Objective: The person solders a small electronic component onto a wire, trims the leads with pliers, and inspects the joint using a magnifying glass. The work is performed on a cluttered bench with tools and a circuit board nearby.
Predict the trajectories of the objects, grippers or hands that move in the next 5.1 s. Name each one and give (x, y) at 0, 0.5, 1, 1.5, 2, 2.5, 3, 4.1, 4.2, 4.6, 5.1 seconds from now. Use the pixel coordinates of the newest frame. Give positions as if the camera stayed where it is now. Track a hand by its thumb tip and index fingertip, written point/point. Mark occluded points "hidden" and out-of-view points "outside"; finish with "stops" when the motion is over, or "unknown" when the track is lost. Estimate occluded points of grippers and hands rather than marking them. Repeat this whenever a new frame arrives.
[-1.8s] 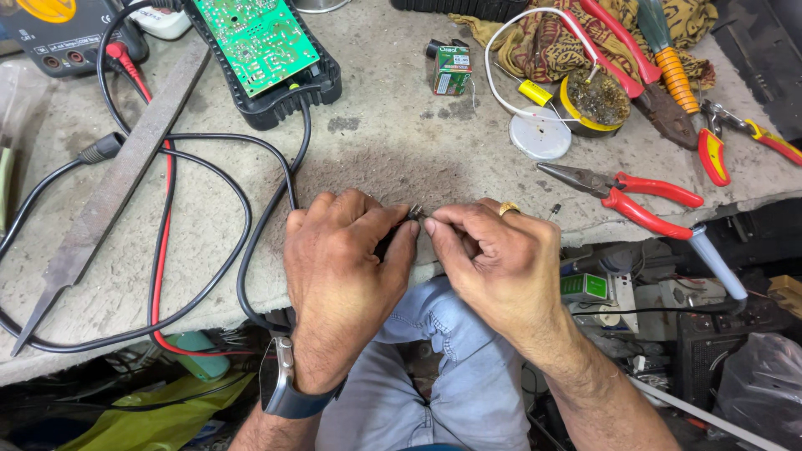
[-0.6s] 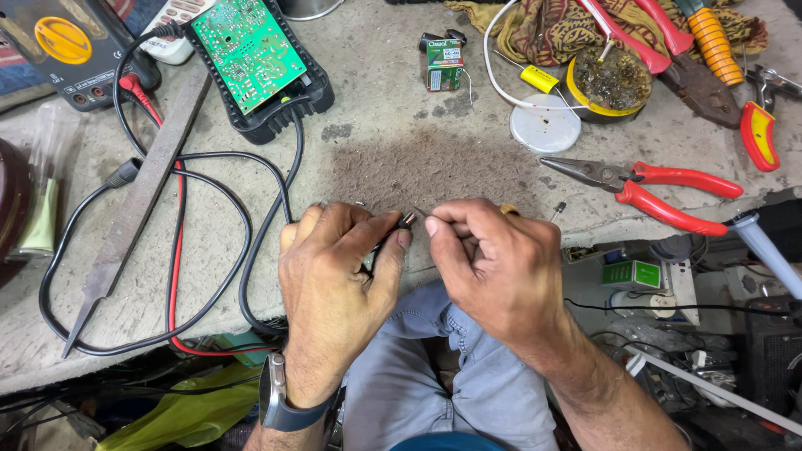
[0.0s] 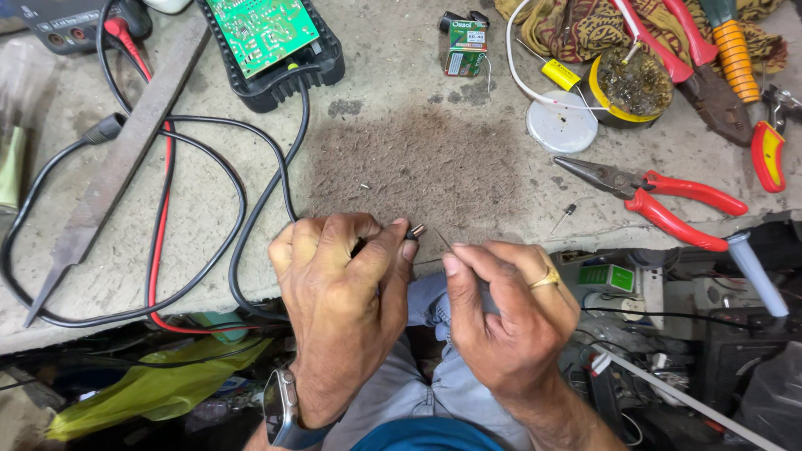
small black pin connector on a black cable: (415, 232) (426, 233) (428, 234) (427, 236) (430, 239) (433, 236) (435, 237) (426, 228) (425, 221) (422, 214) (421, 222)
small thin metal blade: (445, 242) (443, 245) (442, 246) (440, 246) (446, 242) (444, 242) (448, 240) (433, 228) (440, 223) (470, 201) (508, 174)
left hand: (410, 245)/(405, 219) (420, 259)/(412, 223) (422, 260)/(414, 224) (424, 255)/(415, 232) (427, 255)/(421, 237) (422, 252)/(417, 233) (426, 254)/(424, 238) (415, 218)/(401, 227) (413, 210)/(398, 221) (408, 196)/(389, 211) (412, 212)/(394, 220)
right hand: (447, 254)/(459, 242) (452, 261)/(453, 247) (452, 264)/(452, 246) (449, 264)/(452, 251) (454, 254)/(464, 244) (450, 261)/(453, 249) (459, 257)/(466, 240) (439, 245)/(445, 228) (436, 240)/(442, 224) (431, 229)/(432, 219) (515, 185)/(524, 171)

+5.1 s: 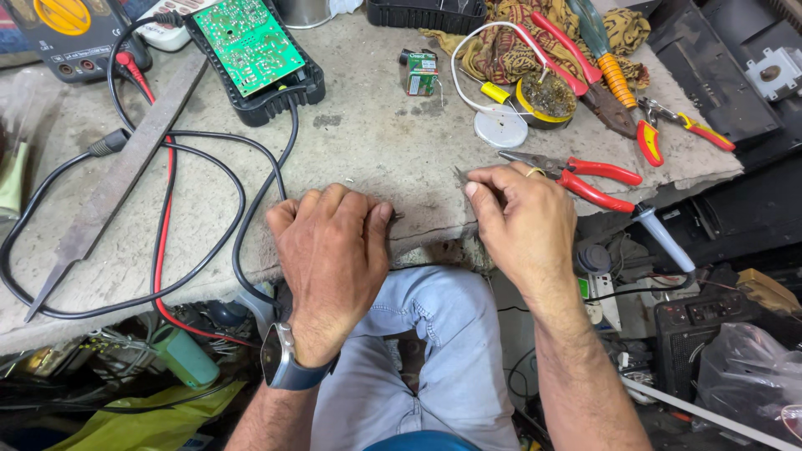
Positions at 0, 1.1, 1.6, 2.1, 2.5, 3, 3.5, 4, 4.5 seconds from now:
small black pin connector on a black cable: (395, 215) (376, 207) (382, 209) (391, 216) (398, 226) (392, 225) (395, 224) (394, 224) (386, 222)
left hand: (386, 206)/(372, 216) (367, 207)/(363, 206) (374, 209)/(365, 211) (379, 215)/(372, 216) (383, 227)/(375, 221) stops
right hand: (468, 184)/(474, 172) (401, 237)/(402, 195) (392, 222)/(393, 203) (403, 221)/(403, 213) (404, 226)/(412, 222) (414, 220)/(424, 221) (408, 231)/(412, 224) (407, 226)/(413, 219) (429, 218)/(437, 212)

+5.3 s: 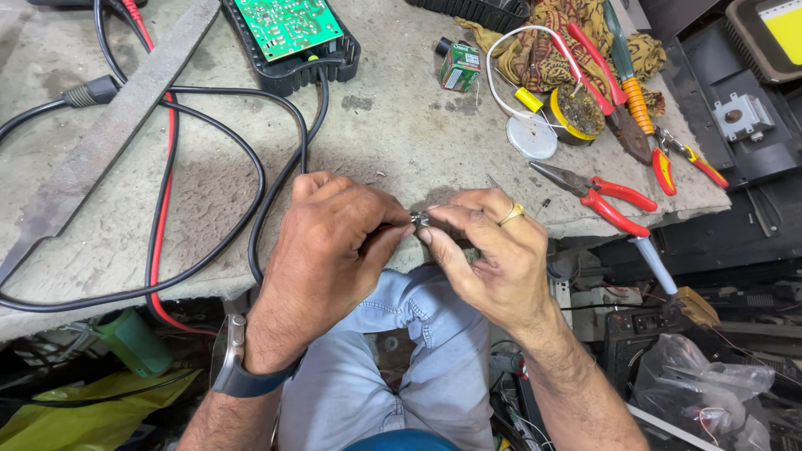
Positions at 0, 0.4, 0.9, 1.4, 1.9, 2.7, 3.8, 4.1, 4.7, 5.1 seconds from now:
left hand: (408, 233)/(396, 227) (410, 238)/(397, 230) (403, 241)/(398, 233) (403, 238)/(396, 230) (401, 245)/(398, 236) (405, 245)/(404, 239) (406, 255)/(408, 238) (410, 250)/(409, 241) stops
right hand: (428, 232)/(436, 210) (431, 232)/(432, 220) (431, 233)/(436, 226) (450, 234)/(459, 228) (459, 223)/(469, 196) (437, 216)/(479, 183) (449, 209)/(486, 182) (440, 212)/(485, 183) (431, 211)/(480, 181) (447, 215)/(486, 186)

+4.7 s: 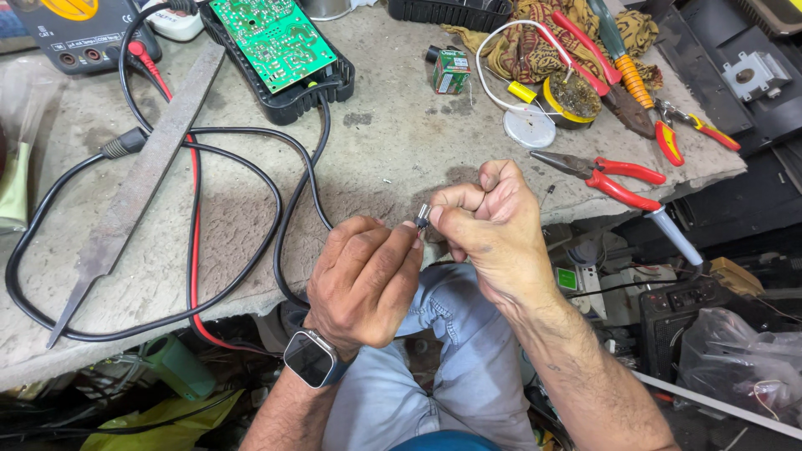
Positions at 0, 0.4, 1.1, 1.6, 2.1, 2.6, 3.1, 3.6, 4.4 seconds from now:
small black pin connector on a black cable: (422, 219) (421, 222) (428, 227) (427, 233) (428, 236) (415, 210) (421, 199) (426, 182) (414, 180)
small thin metal blade: (498, 181) (498, 181) (498, 181) (498, 181) (498, 181) (498, 181) (498, 181) (511, 162) (442, 180)
left hand: (415, 254)/(416, 242) (417, 250)/(414, 239) (420, 240)/(412, 227) (424, 245)/(421, 227) (429, 246)/(423, 230) (405, 225)/(406, 206) (408, 204)/(412, 203) (416, 189)/(413, 188) (404, 193)/(406, 174)
right hand: (437, 212)/(480, 177) (452, 214)/(486, 182) (447, 233)/(446, 221) (442, 238)/(448, 231) (477, 236)/(483, 232) (670, 150)/(679, 157) (564, 193)/(565, 173) (517, 174)/(527, 168) (459, 202)/(463, 179)

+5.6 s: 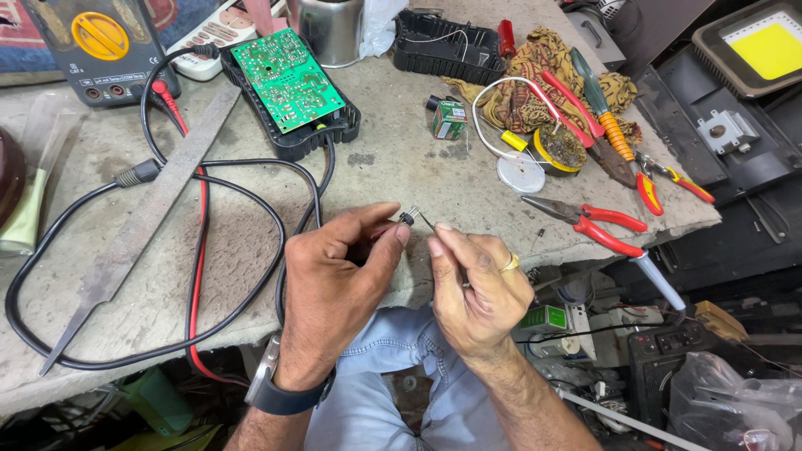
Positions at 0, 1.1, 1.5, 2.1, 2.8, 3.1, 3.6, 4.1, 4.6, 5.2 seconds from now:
small black pin connector on a black cable: (407, 218) (413, 223) (411, 225) (411, 226) (412, 226) (412, 227) (415, 235) (415, 238) (405, 232) (410, 230)
small thin metal blade: (426, 220) (424, 226) (422, 227) (421, 227) (422, 229) (420, 228) (423, 239) (417, 235) (412, 232) (448, 224)
left hand: (402, 233)/(396, 211) (406, 233)/(399, 232) (402, 234)/(396, 235) (403, 235)/(397, 236) (402, 236)/(396, 237) (402, 239)/(396, 238) (403, 247)/(402, 243) (403, 252)/(401, 239) (394, 238)/(393, 237) (403, 242)/(397, 238)
right hand: (434, 241)/(446, 225) (431, 243)/(438, 234) (430, 243)/(437, 236) (430, 245)/(438, 238) (430, 246)/(437, 240) (431, 247)/(435, 238) (432, 255)/(434, 243) (433, 258)/(435, 247) (415, 251)/(421, 242) (458, 241)/(459, 227)

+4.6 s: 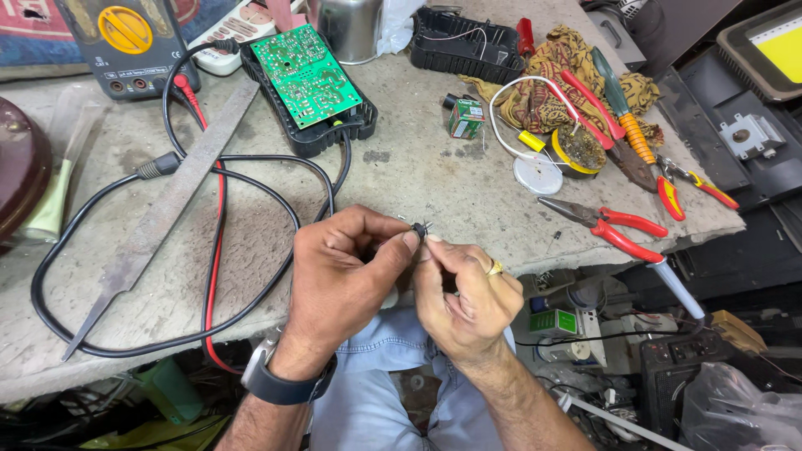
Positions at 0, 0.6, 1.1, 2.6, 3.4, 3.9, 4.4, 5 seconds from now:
small black pin connector on a black cable: (420, 231) (426, 229) (427, 231) (441, 238) (451, 236) (465, 206) (490, 170) (485, 172)
small thin metal blade: (427, 231) (465, 224) hidden (476, 195) stops
left hand: (409, 237)/(408, 236) (418, 241)/(412, 237) (416, 242)/(411, 237) (429, 257)/(425, 251) (456, 272)/(425, 213) (459, 220)/(463, 206) (477, 179)/(489, 173) (475, 179)/(485, 176)
right hand: (429, 250)/(436, 242) (473, 241)/(474, 227) (461, 227)/(474, 203) (482, 224)/(470, 215) (470, 228)/(467, 234) (496, 205)/(490, 209) (562, 196)/(561, 196) (531, 206)/(537, 209)

